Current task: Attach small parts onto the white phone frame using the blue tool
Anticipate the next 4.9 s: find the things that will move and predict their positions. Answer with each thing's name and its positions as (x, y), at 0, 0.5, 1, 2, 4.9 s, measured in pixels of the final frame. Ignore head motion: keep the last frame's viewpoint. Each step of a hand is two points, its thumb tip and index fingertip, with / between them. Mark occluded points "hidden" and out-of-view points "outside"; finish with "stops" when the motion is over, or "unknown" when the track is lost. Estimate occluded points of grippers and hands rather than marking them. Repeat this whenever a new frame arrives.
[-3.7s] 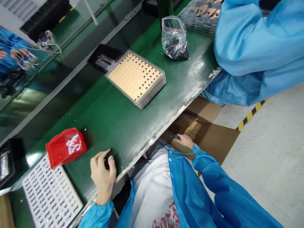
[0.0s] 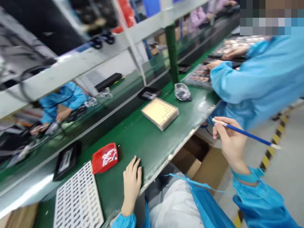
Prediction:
blue pen-like tool with white tip: (246, 134) (169, 105) (159, 120) (138, 149) (172, 133)
black tray with white phone frame: (67, 161) (67, 161) (67, 161) (67, 161) (137, 142)
left hand: (137, 167)/(139, 160) (142, 169)/(146, 161) (139, 163)/(143, 159) (130, 164)/(138, 164) (137, 165)/(127, 155)
right hand: (210, 122)/(210, 120) (163, 116)/(167, 112) (148, 133)/(156, 129) (131, 159)/(141, 155) (159, 142)/(166, 139)

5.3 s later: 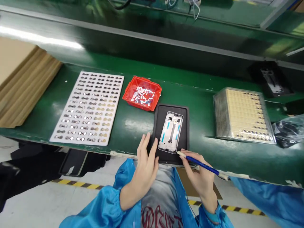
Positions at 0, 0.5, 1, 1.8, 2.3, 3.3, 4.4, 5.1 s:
blue pen-like tool with white tip: (200, 164) (193, 162) (190, 160) (211, 159) (163, 132) (200, 96) (192, 117) (191, 162)
black tray with white phone frame: (171, 134) (172, 131) (173, 131) (172, 133) (176, 129) (165, 133) (173, 134) (171, 134)
left hand: (153, 154)/(159, 138) (163, 156)/(172, 149) (167, 156)/(175, 148) (167, 158)/(175, 149) (164, 153)/(169, 142) (139, 142)/(146, 136) (169, 140)/(175, 134) (173, 123)/(178, 116)
right hand: (184, 154)/(183, 155) (180, 152)/(179, 151) (179, 151)/(179, 152) (188, 149)/(189, 148) (143, 135)/(146, 132) (173, 106)/(183, 106) (185, 115)/(184, 116) (181, 159)/(175, 157)

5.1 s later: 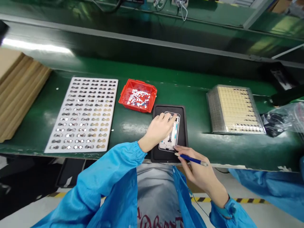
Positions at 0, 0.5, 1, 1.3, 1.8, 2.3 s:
blue pen-like tool with white tip: (191, 159) (183, 162) (183, 130) (182, 89) (265, 107) (273, 111)
black tray with white phone frame: (170, 134) (173, 134) (179, 113) (182, 78) (194, 64) (194, 64)
left hand: (170, 123)/(175, 115) (155, 144)/(161, 137) (160, 132)/(166, 126) (153, 131)/(159, 125) (155, 135)/(160, 131) (160, 136)/(163, 133)
right hand: (181, 156)/(175, 155) (178, 161)/(172, 160) (175, 134)/(171, 134) (172, 92)/(172, 93) (241, 106)/(239, 104) (250, 106)/(245, 106)

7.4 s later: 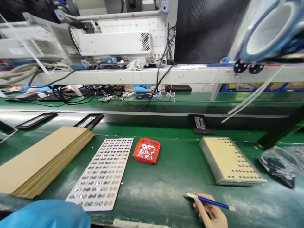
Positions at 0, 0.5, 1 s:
blue pen-like tool with white tip: hidden (205, 189) (190, 153)

